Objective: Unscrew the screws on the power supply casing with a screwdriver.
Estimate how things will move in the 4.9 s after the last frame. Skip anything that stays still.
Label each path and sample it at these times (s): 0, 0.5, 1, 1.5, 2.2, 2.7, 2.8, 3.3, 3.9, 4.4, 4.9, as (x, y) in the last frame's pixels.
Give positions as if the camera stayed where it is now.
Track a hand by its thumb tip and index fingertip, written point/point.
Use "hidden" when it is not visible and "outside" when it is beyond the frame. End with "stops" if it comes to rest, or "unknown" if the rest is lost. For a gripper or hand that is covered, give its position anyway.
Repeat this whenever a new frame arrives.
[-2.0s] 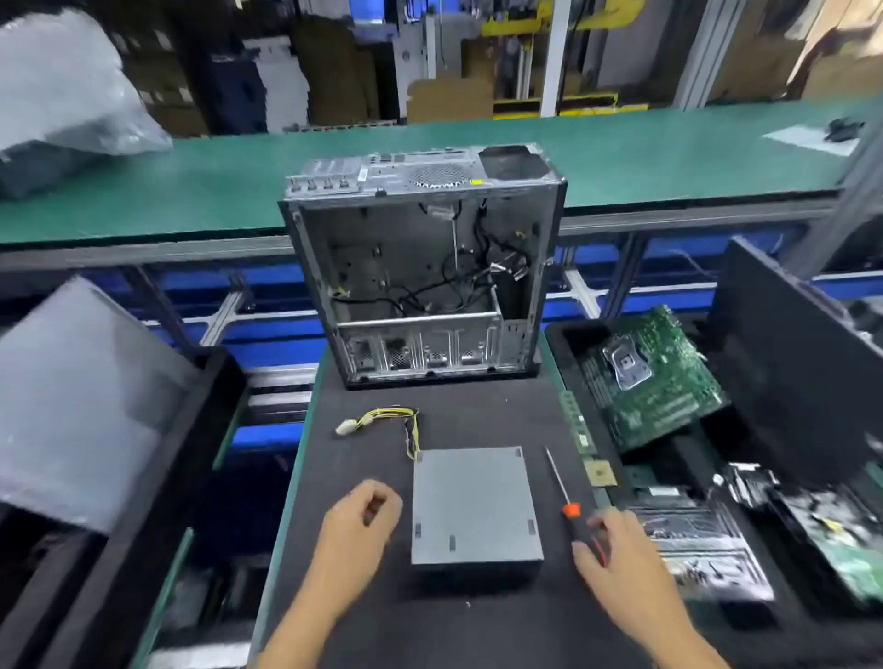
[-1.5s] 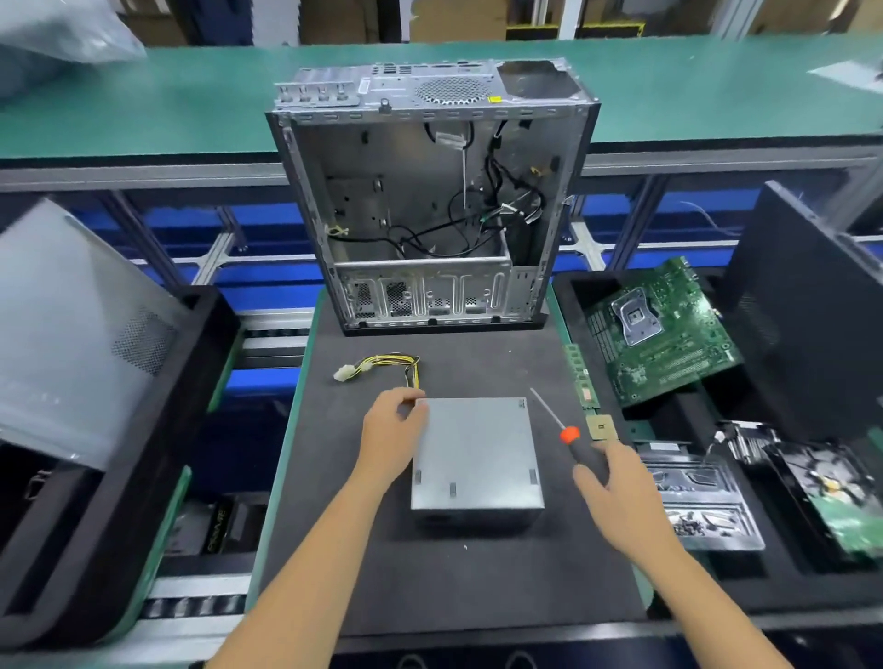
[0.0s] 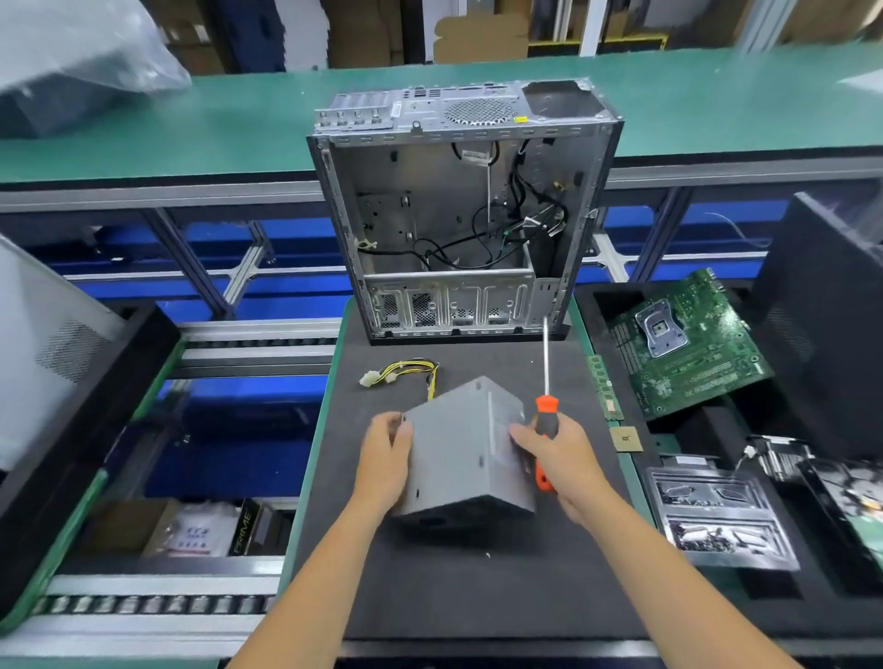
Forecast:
gray power supply unit: (465, 455) (402, 456) (411, 454) (500, 427) (495, 450) stops
orange and black screwdriver: (546, 406) (468, 395) (477, 414) (543, 385) (475, 383) (442, 344) (444, 342) (448, 339) (436, 347) stops
left hand: (404, 423)/(406, 417) (432, 413)/(380, 397) (445, 425)/(373, 401) (465, 407)/(464, 411) (427, 384)/(438, 380) (435, 392)/(441, 392) (437, 392)/(442, 392) (437, 390)/(442, 386) (437, 394)/(445, 390) stops
right hand: (512, 428)/(535, 438) (439, 420)/(442, 422) (449, 432)/(455, 437) (531, 409)/(541, 416) (490, 397)/(494, 375) (435, 314)/(464, 304) (436, 309)/(465, 299) (441, 309)/(462, 306) (397, 292)/(437, 312) (422, 302)/(441, 312) (406, 295)/(441, 301)

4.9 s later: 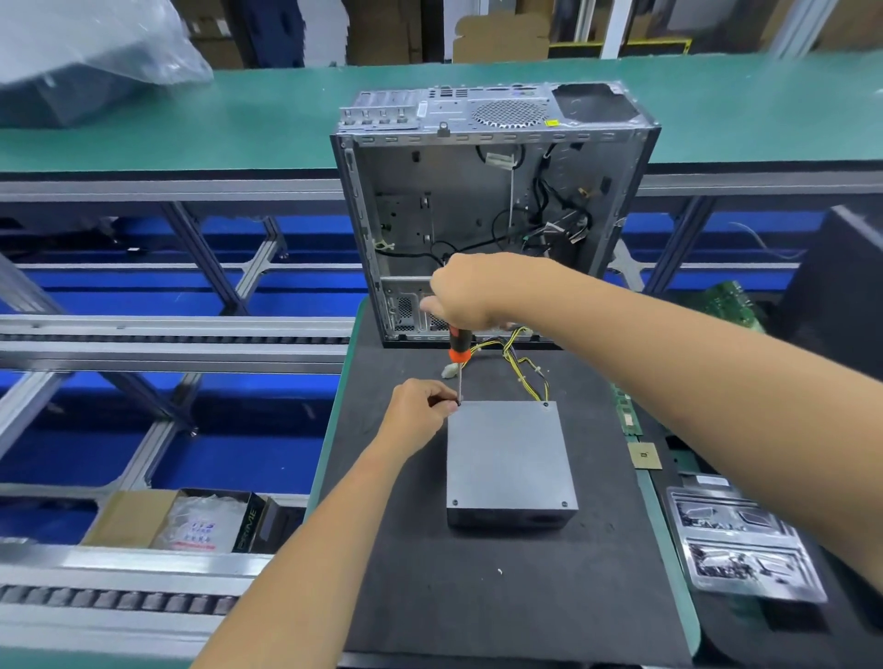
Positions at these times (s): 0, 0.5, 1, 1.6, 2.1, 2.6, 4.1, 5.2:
right hand: (427, 302)/(463, 309) (449, 327)/(434, 327) (421, 305)/(453, 302) (452, 327)/(446, 325) (438, 305)/(459, 308) (455, 330)/(447, 324) (441, 314)/(456, 309) (462, 302)/(477, 304)

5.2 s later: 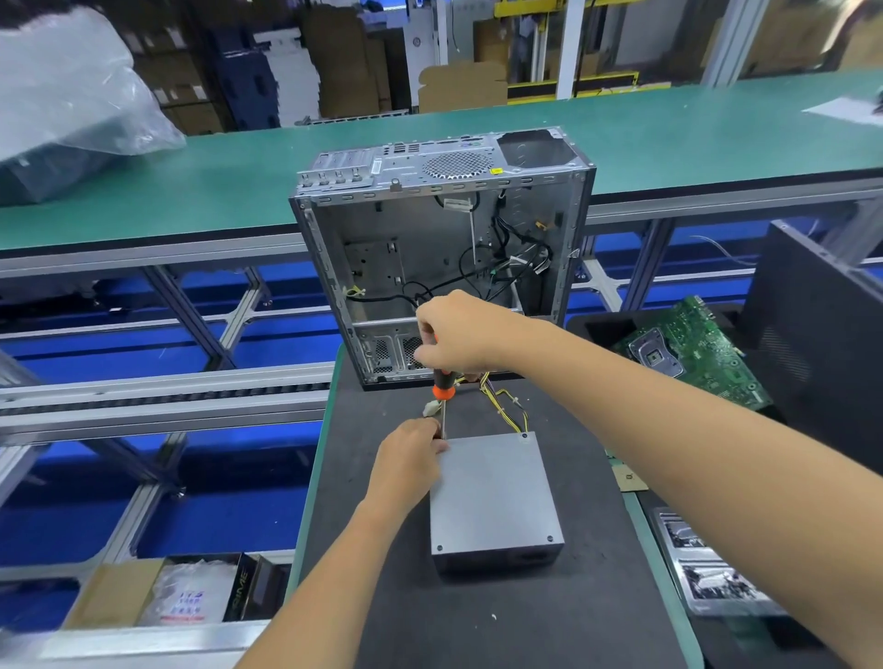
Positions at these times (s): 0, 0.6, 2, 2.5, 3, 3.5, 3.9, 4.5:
orange and black screwdriver: (443, 390) (451, 371) (543, 374) (543, 380) (543, 384) (538, 386) (538, 385) (543, 380)
left hand: (438, 435)/(436, 442) (385, 470)/(391, 468) (514, 431)/(520, 430) (519, 431)/(525, 431) stops
right hand: (426, 346)/(442, 345) (461, 331)/(467, 334) (533, 336)/(557, 327) (532, 343)/(553, 334) (524, 343)/(555, 348) (506, 352)/(528, 355) (536, 356)/(531, 356) (531, 347)/(534, 345)

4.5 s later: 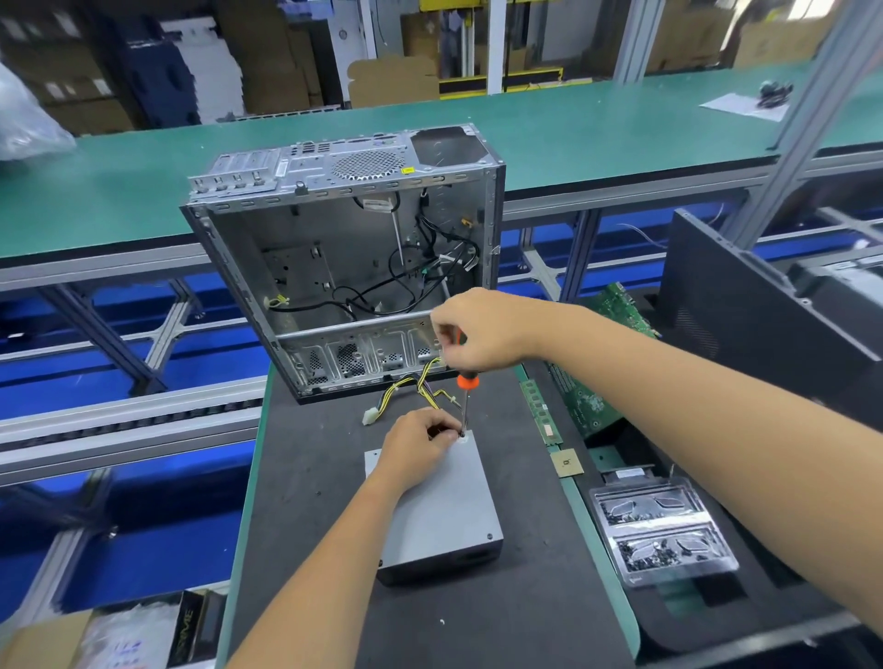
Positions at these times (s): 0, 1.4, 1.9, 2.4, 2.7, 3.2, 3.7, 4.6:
orange and black screwdriver: (468, 381) (475, 386) (469, 385) (470, 385) (469, 384) (472, 381) (474, 386) (343, 437)
left hand: (453, 433)/(465, 433) (455, 432)/(465, 434) (454, 433)/(466, 432) (464, 437)/(468, 433) (465, 437)/(468, 434) (466, 435)/(468, 433) (463, 432)/(464, 433) (288, 510)/(291, 513)
right hand: (454, 348)/(457, 346) (464, 343)/(474, 341) (466, 361)/(457, 350) (460, 347)/(458, 344) (456, 338)/(464, 338) (467, 361)/(460, 348) (455, 334)/(483, 341) (344, 433)/(362, 413)

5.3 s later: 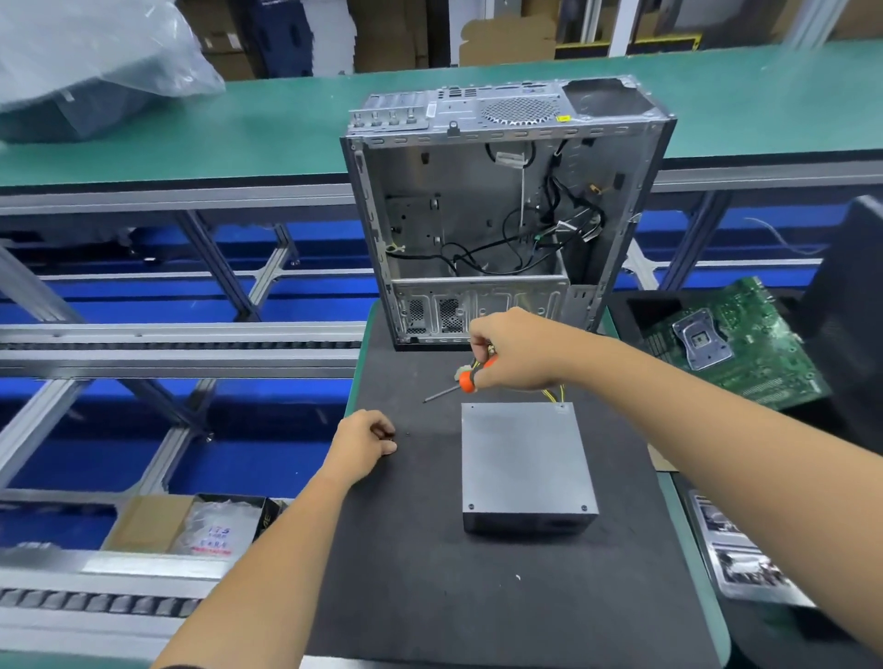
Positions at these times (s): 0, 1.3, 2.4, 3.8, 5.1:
orange and black screwdriver: (468, 381) (478, 468) (477, 472) (477, 476) (482, 467)
left hand: (388, 449)/(390, 437) (463, 504)/(465, 512) (462, 500)/(467, 510) (475, 514)/(464, 515) (474, 514)/(468, 511)
right hand: (463, 381)/(486, 360) (469, 437)/(481, 428) (457, 418)/(492, 426) (452, 439)/(506, 442) (453, 410)/(480, 404)

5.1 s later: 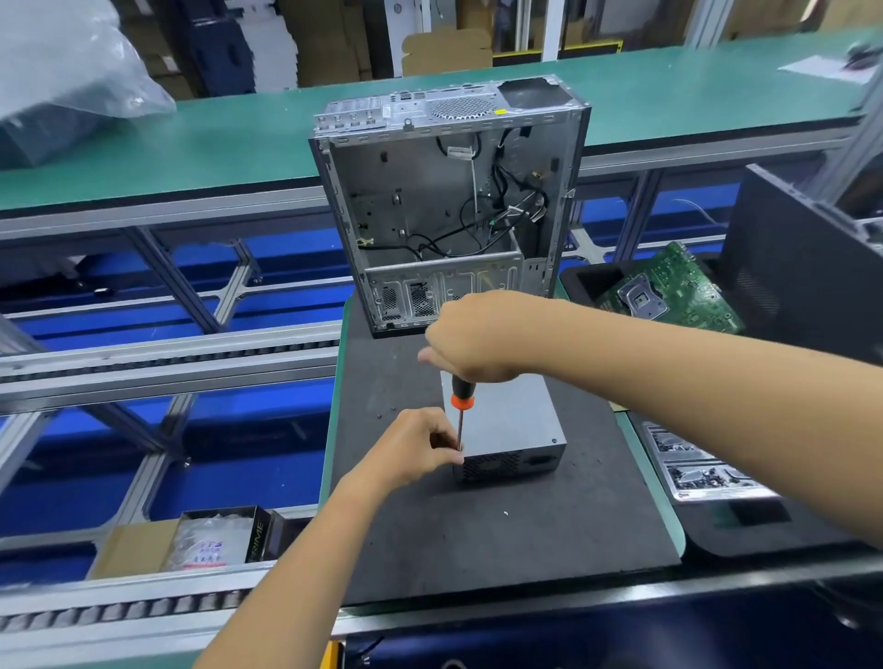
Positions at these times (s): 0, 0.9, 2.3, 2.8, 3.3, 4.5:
right hand: (434, 356)/(456, 348) (455, 386)/(450, 373) (438, 379)/(450, 369) (447, 373)/(447, 367) (441, 387)/(456, 371) (449, 361)/(459, 358)

